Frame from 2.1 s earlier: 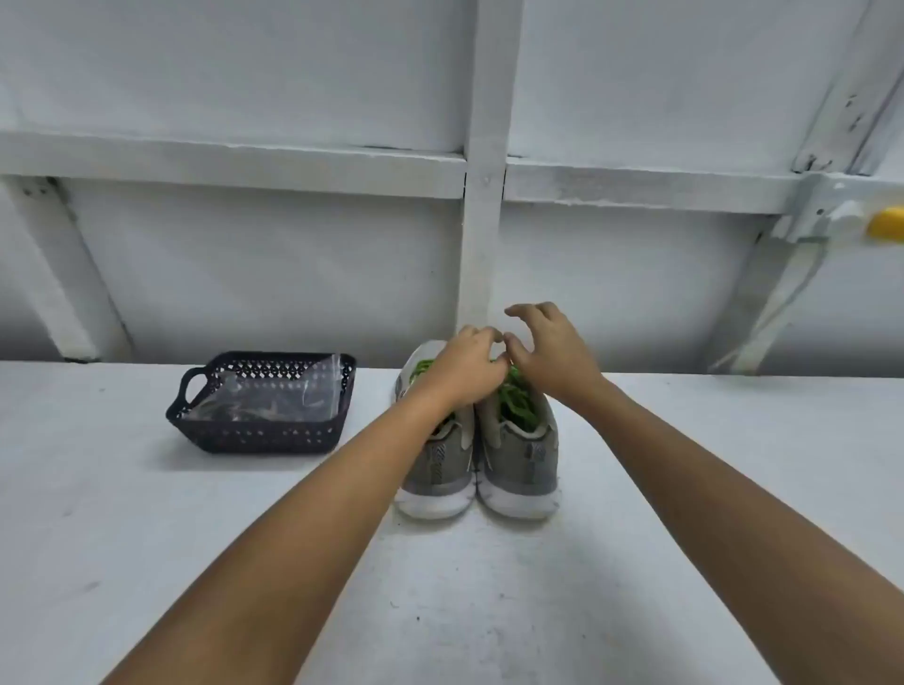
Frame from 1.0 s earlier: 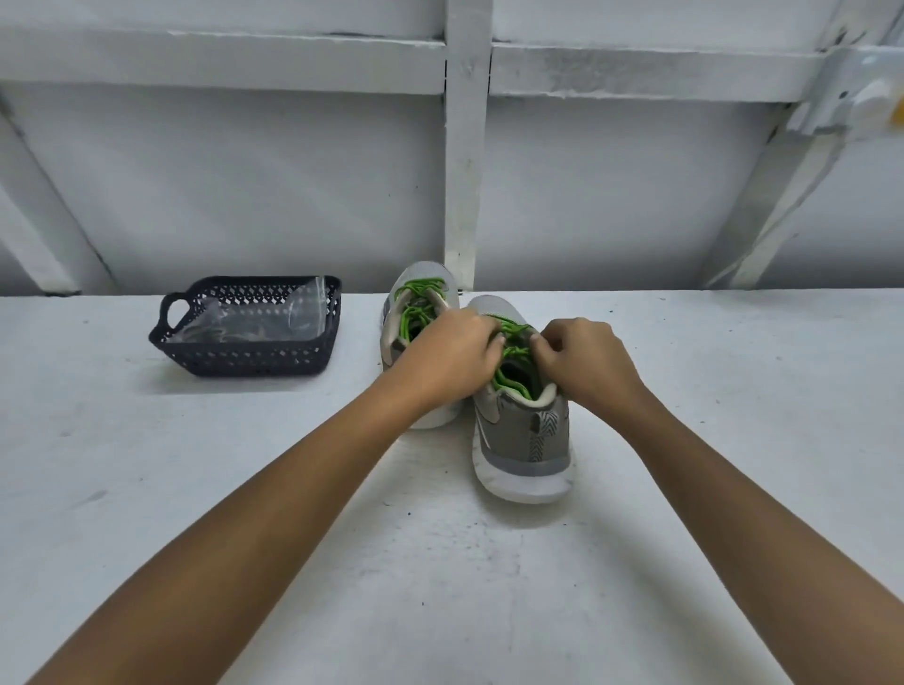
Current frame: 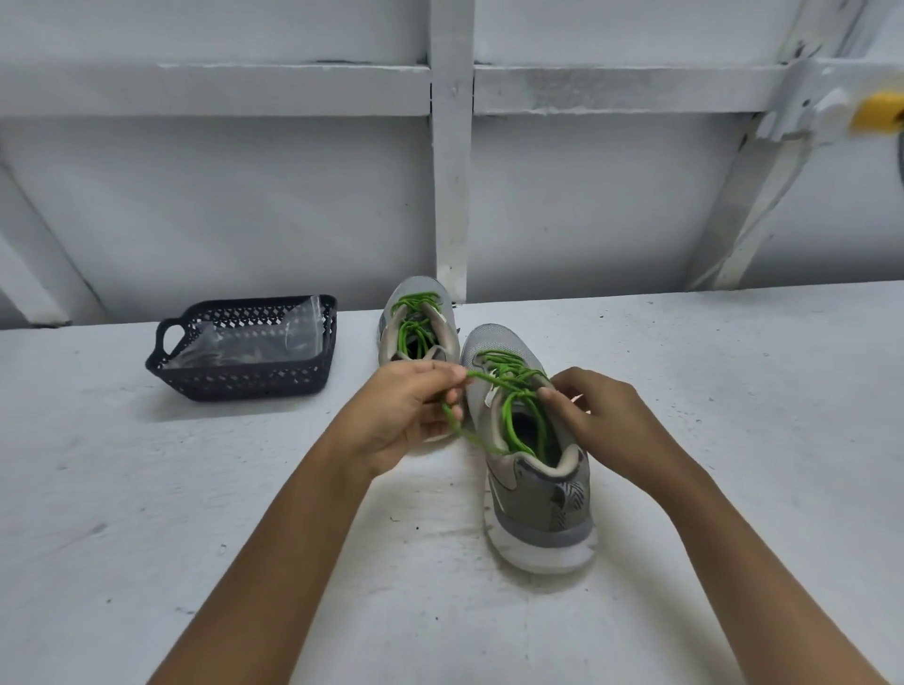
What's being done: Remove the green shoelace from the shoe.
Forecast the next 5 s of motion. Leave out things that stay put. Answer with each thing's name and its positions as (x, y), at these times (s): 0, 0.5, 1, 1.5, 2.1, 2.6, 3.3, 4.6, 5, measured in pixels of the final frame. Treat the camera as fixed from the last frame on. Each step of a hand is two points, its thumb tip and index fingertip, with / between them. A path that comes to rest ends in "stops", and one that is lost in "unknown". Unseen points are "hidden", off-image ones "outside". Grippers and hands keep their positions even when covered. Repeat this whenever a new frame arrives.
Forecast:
green shoelace: (510, 388) (509, 392) (499, 402) (505, 395) (528, 381) (530, 374) (532, 381) (499, 386) (497, 384)
left hand: (468, 371)/(474, 379) (441, 397)/(447, 421) (297, 326)/(300, 357) (482, 408)/(492, 378) (520, 408)/(513, 369) (517, 389)/(517, 372) (522, 395)/(517, 372) (398, 460)/(407, 472) (429, 368)/(419, 331)
right hand: (540, 384)/(540, 392) (538, 375)/(526, 365) (540, 395)/(525, 394) (525, 390)/(522, 382) (617, 321)/(570, 364) (532, 363)/(526, 370) (552, 383)/(539, 373) (541, 382)/(537, 382) (534, 400)/(529, 384)

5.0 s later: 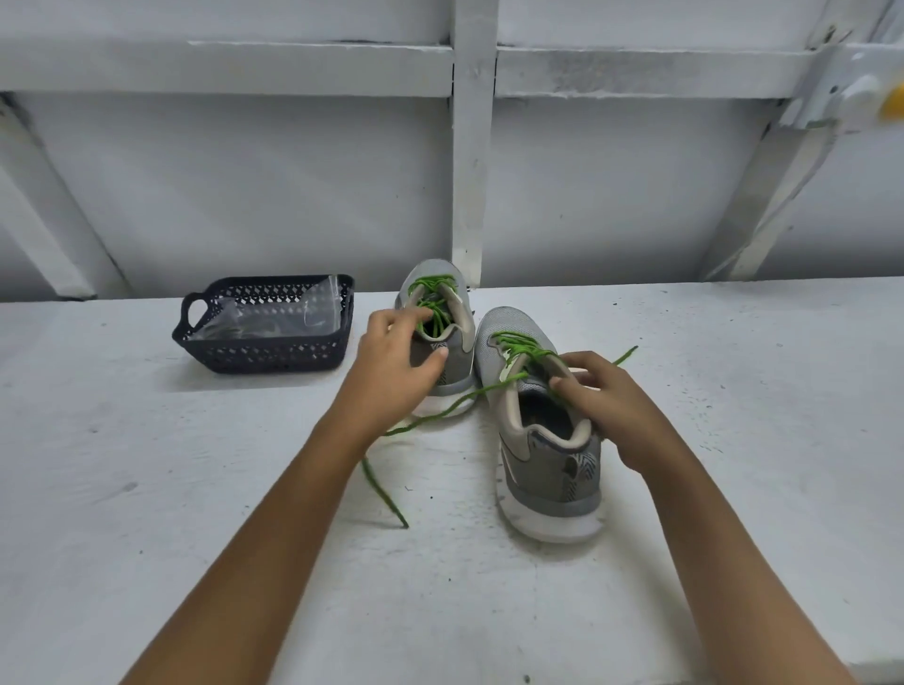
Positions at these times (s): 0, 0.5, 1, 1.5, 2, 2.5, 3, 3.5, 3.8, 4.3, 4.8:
grey sneaker: (541, 431) (531, 436) (504, 454) stops
grey sneaker: (439, 339) (424, 338) (407, 336) stops
green shoelace: (517, 360) (517, 360) (517, 360) (496, 373) (500, 372) (499, 371) (500, 372) (502, 370) (511, 369) (507, 369) (489, 366)
left hand: (446, 345)/(437, 309) (406, 337)/(404, 320) (386, 346)/(375, 315) (501, 418)/(464, 355) (483, 424)/(468, 372) (482, 424)/(467, 372) (479, 423)/(470, 372) (483, 418)/(468, 374) (481, 423)/(467, 373) (480, 424)/(466, 372) (474, 371)/(478, 372)
right hand: (548, 379)/(543, 364) (546, 377)/(532, 373) (519, 388)/(502, 379) (533, 356)/(529, 368) (529, 379)/(526, 391) (527, 379)/(525, 397) (532, 376)/(522, 391) (533, 367)/(524, 393) (610, 329)/(593, 343) (588, 341)/(580, 352) (521, 392)/(519, 389)

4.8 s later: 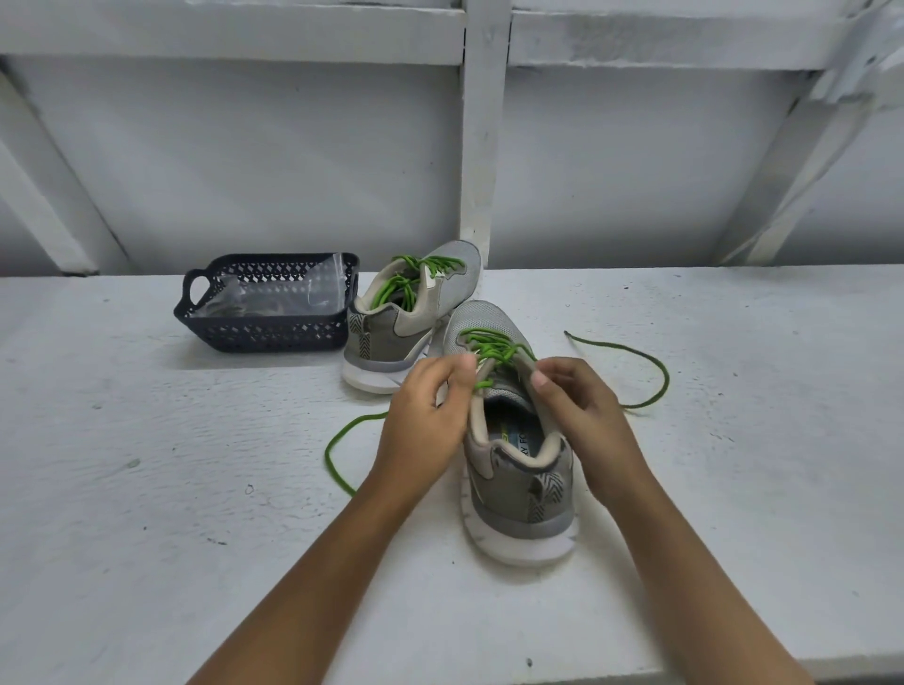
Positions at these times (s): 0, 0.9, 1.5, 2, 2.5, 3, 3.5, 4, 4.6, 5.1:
green shoelace: (496, 349) (491, 354) (485, 356) (473, 353) (477, 354) (484, 353) (474, 347) (491, 347) (500, 360) (500, 360)
left hand: (481, 353)/(484, 355) (471, 349)/(479, 350) (454, 332)/(462, 330) (353, 322)/(357, 317) (419, 338)/(426, 341) (461, 366)/(469, 365) (358, 333)/(378, 337) (465, 357)/(471, 344) (495, 403)/(488, 371) (487, 399)/(467, 354)
right hand: (528, 376)/(527, 373) (531, 388)/(519, 369) (533, 387)/(520, 370) (533, 389)/(520, 371) (535, 389)/(519, 370) (525, 386)/(519, 371) (535, 387)/(519, 371) (518, 352)/(514, 357) (544, 377)/(548, 409) (515, 352)/(514, 358)

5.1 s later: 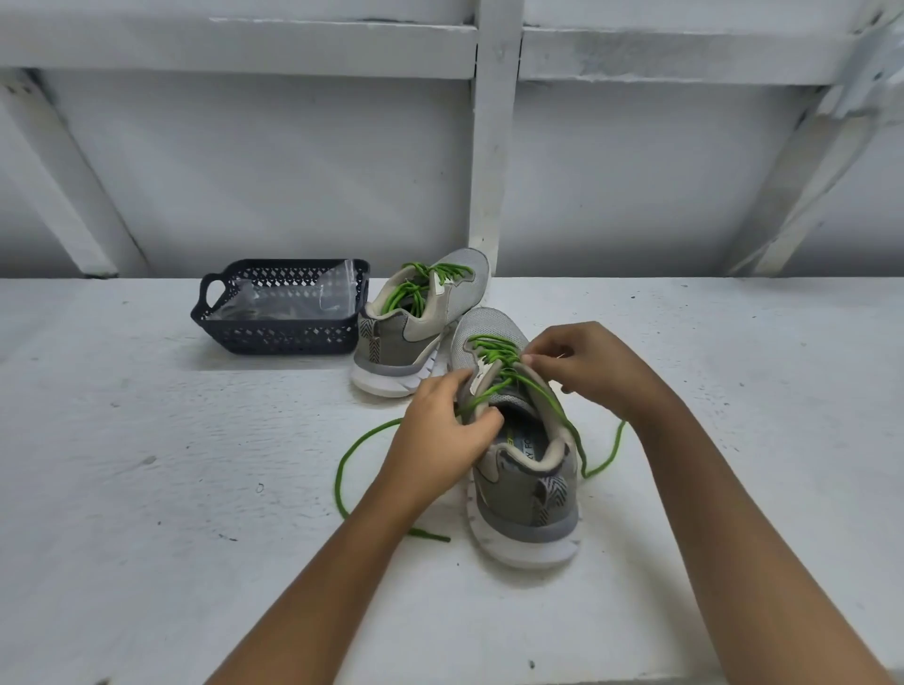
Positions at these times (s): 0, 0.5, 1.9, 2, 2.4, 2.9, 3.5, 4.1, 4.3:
right hand: (522, 358)/(521, 364) (517, 356)/(524, 374) (540, 346)/(543, 367) (574, 314)/(567, 335) (577, 315)/(571, 333) (580, 321)/(571, 338) (614, 310)/(604, 323) (563, 330)/(553, 341) (539, 352)/(531, 363)

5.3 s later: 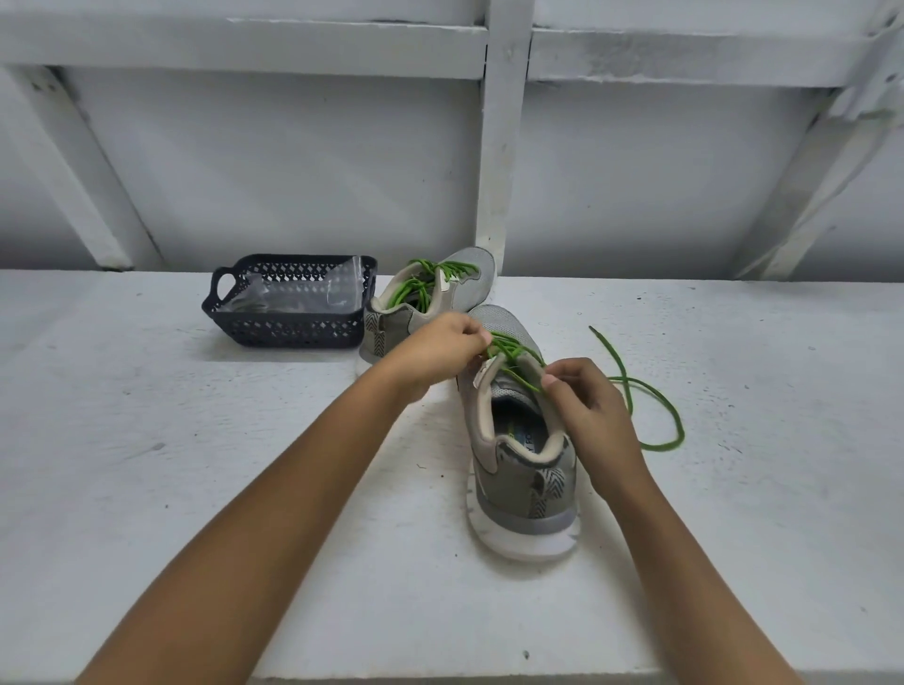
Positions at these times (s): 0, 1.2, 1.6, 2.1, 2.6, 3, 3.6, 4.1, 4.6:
green shoelace: (511, 354) (510, 357) (498, 349) (505, 349) (493, 347) (501, 348) (508, 352) (494, 346) (494, 344)
left hand: (488, 336)/(492, 347) (493, 353)/(494, 347) (428, 297)/(437, 294) (488, 349)/(487, 344) (398, 294)/(394, 297) (481, 352)/(489, 356) (487, 349)/(488, 348) (433, 319)/(439, 308) (435, 327)/(449, 337)

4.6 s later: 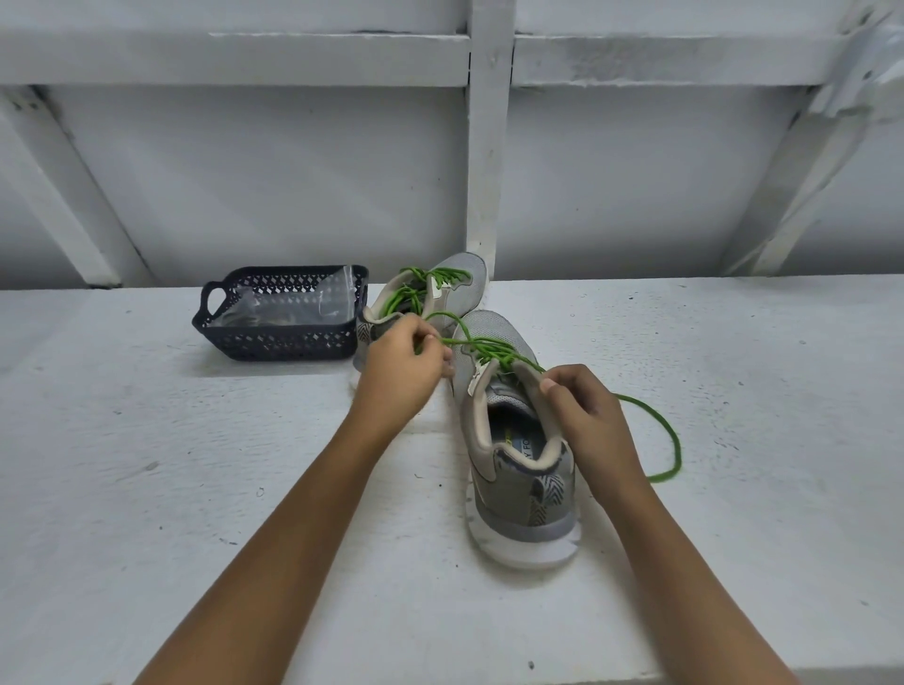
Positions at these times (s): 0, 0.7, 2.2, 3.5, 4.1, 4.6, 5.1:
green shoelace: (487, 350) (499, 354) (504, 366) (500, 366) (503, 363) (508, 361) (510, 361)
left hand: (428, 335)/(442, 345) (475, 354)/(479, 344) (491, 410)/(480, 366) (491, 406)/(476, 363) (491, 407)/(476, 364) (488, 408)/(481, 369) (487, 406)/(486, 374)
right hand: (541, 381)/(539, 390) (529, 353)/(528, 362) (510, 328)/(507, 341) (489, 335)/(507, 355) (514, 311)/(516, 335) (546, 305)/(539, 337) (582, 290)/(573, 320)

